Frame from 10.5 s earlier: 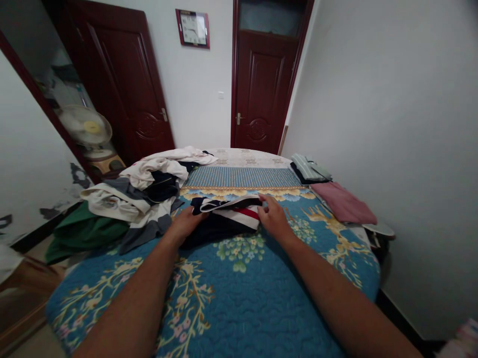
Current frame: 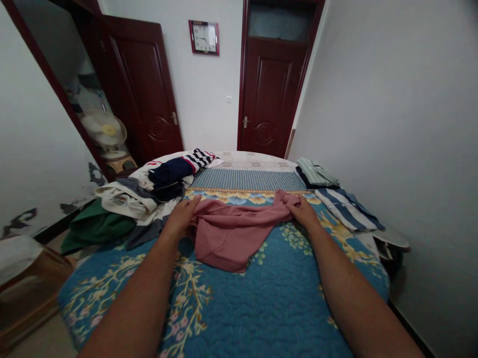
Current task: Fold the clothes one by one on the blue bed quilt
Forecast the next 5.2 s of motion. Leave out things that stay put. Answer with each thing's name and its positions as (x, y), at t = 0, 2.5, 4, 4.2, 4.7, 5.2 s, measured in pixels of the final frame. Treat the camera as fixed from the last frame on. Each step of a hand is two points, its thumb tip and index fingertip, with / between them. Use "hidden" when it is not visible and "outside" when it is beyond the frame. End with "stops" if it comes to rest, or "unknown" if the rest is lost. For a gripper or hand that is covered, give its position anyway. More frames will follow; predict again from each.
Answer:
pink garment: (235, 229) (165, 161) stops
blue and white striped polo shirt: (348, 210) (351, 207) (245, 227) (243, 226) (199, 211) (203, 211)
left hand: (203, 203)/(203, 208) (188, 204)/(186, 204) (231, 206)/(235, 211) (231, 215)/(229, 209) (165, 196)/(167, 191) (188, 202)/(194, 199)
right hand: (288, 205)/(295, 195) (318, 203)/(320, 193) (271, 209)/(273, 206) (269, 207)/(267, 200) (249, 220)/(246, 211) unknown

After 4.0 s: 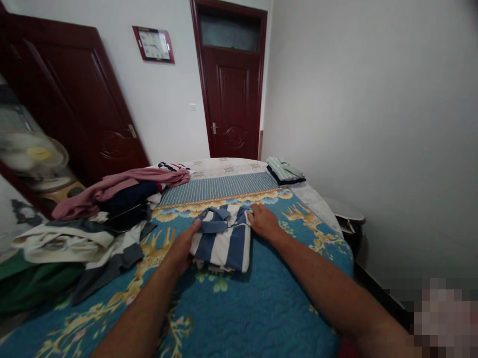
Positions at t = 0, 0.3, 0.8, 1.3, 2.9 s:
blue and white striped polo shirt: (223, 239) (219, 239) (168, 234) (173, 233) (193, 223)
left hand: (203, 221)/(210, 224) (205, 231)/(203, 224) (122, 227)/(126, 220) (154, 226)/(161, 222) (124, 221)/(130, 216)
right hand: (247, 213)/(249, 210) (244, 212)/(242, 205) (227, 230)/(223, 221) unknown

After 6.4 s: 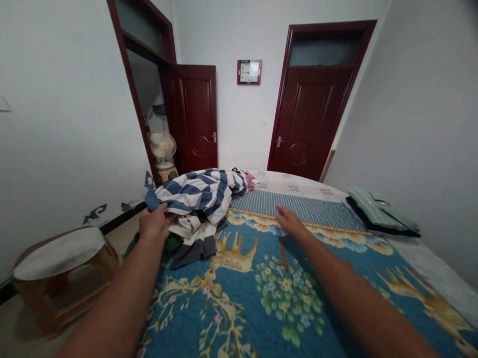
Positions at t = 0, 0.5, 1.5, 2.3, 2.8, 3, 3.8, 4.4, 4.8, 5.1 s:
light green pinstriped shirt: (381, 211) (381, 211) (381, 211) (384, 206) (380, 211) (358, 219) (301, 315) (323, 273) (283, 254) (266, 248)
right hand: (278, 215)/(274, 205) (285, 236)/(280, 229) (377, 238)/(380, 226) (382, 221)/(380, 216) (374, 222)/(370, 217) (360, 226)/(355, 224) (309, 257)/(307, 255) (335, 242)/(324, 229) (310, 247)/(305, 241) (290, 256)/(296, 237)

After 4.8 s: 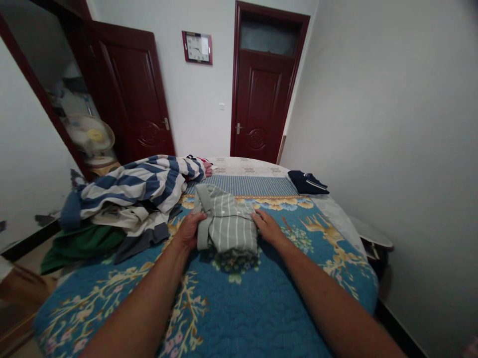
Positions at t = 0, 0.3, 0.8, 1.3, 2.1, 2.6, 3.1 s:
light green pinstriped shirt: (228, 224) (214, 223) (227, 212) (221, 218) (228, 217) (238, 214) (228, 218)
left hand: (208, 218)/(210, 207) (195, 215)/(195, 205) (203, 217)/(201, 206) (201, 214)/(197, 210) (208, 219)/(204, 209) unknown
right hand: (252, 215)/(251, 211) (236, 225)/(243, 210) (257, 208)/(263, 192) (258, 214)/(254, 199) (261, 216)/(263, 217) (280, 206)/(276, 203) (281, 209)/(286, 202)

